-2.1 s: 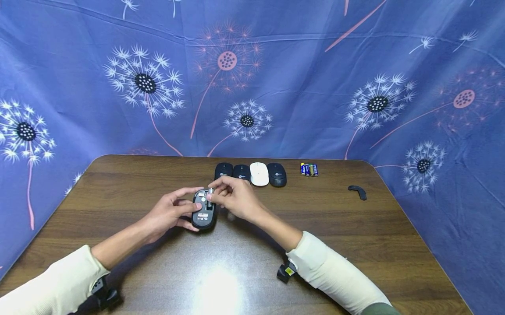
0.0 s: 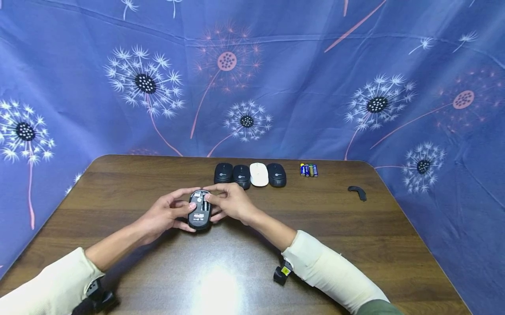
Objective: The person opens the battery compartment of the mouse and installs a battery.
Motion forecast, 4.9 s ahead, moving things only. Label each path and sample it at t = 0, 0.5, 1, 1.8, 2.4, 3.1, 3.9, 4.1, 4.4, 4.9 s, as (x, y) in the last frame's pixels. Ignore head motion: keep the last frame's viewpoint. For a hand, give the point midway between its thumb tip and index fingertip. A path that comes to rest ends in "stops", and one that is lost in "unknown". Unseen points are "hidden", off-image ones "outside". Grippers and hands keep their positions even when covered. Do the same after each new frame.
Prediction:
black wireless mouse with grey underside: (200, 209) (194, 205) (188, 202) (171, 200) (160, 197) (144, 193) (130, 186) stops
black and silver battery: (206, 204) (201, 199) (195, 194) (177, 192) (167, 190) (151, 187) (137, 180) stops
left hand: (201, 198) (195, 195) (188, 192) (172, 190) (158, 190) (140, 184) (121, 176) (118, 175) (119, 174) (130, 170)
right hand: (206, 195) (204, 192) (195, 194) (178, 193) (168, 195) (156, 192) (144, 185) (145, 186) (148, 189) (160, 190)

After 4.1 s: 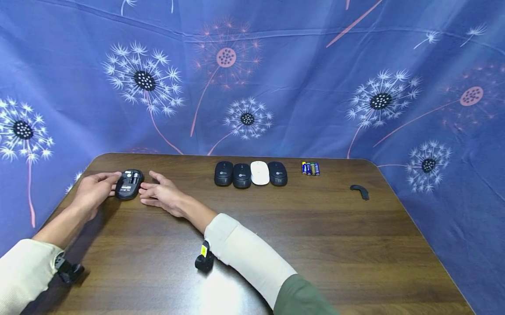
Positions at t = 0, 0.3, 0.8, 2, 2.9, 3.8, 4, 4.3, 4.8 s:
left hand: (118, 173) (119, 172) (129, 169) (175, 181) (196, 188) (223, 187) (230, 184) (240, 176) (254, 176)
right hand: (145, 185) (147, 188) (160, 189) (186, 193) (210, 197) (248, 188) (256, 185) (264, 181) (277, 179)

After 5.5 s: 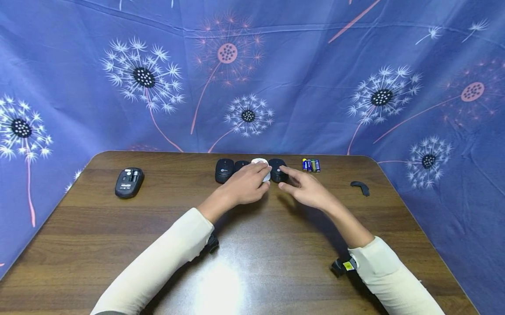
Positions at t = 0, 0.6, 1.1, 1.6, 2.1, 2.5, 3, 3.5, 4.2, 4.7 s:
black wireless mouse: (278, 170) (279, 170) (280, 171) (282, 176) (284, 186) (283, 193) (282, 196) (282, 197) (279, 197) (273, 193)
left hand: (275, 175) (280, 178) (282, 179) (284, 185) (284, 196) (282, 205) (282, 206) (283, 201) (280, 197) (276, 192)
right hand: (285, 175) (287, 179) (288, 183) (291, 189) (291, 202) (290, 211) (292, 203) (292, 201) (289, 199) (285, 190)

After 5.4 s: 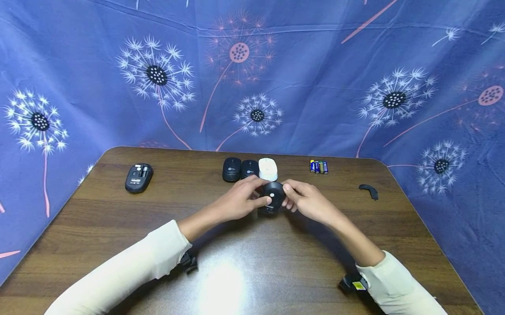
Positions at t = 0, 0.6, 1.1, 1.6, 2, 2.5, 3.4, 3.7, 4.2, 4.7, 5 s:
black wireless mouse: (271, 198) (265, 201) (261, 198) (261, 198) (262, 198) (260, 201) stops
curved black battery cover: (275, 186) (270, 186) (265, 183) (265, 182) (267, 180) (271, 169) (292, 181) (299, 183) (309, 185) (319, 187) (329, 189)
left hand: (277, 193) (273, 190) (264, 187) (264, 187) (264, 188) (265, 189) (260, 189) stops
right hand: (285, 191) (281, 194) (269, 187) (270, 189) (271, 188) (276, 174) (297, 186) (304, 186) (315, 188) (326, 189) (336, 192)

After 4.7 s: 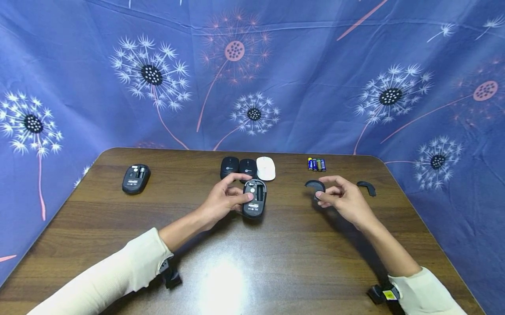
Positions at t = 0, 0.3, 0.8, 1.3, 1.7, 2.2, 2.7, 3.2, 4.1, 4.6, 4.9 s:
curved black battery cover: (317, 185) (326, 187) (343, 191) (352, 189) stops
right hand: (324, 187) (334, 189) (351, 191) (362, 189) (364, 187) (361, 178) (345, 169) (334, 164) stops

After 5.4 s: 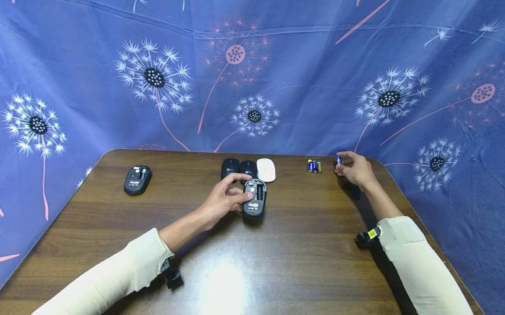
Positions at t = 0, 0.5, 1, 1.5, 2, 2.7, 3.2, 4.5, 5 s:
blue AA battery: (339, 162) (336, 163) (325, 164) (308, 173) (290, 178) (274, 181) (265, 181) (257, 190) (255, 191)
right hand: (343, 161) (340, 161) (329, 164) (311, 171) (292, 177) (277, 179) (269, 178) (261, 179) (258, 180)

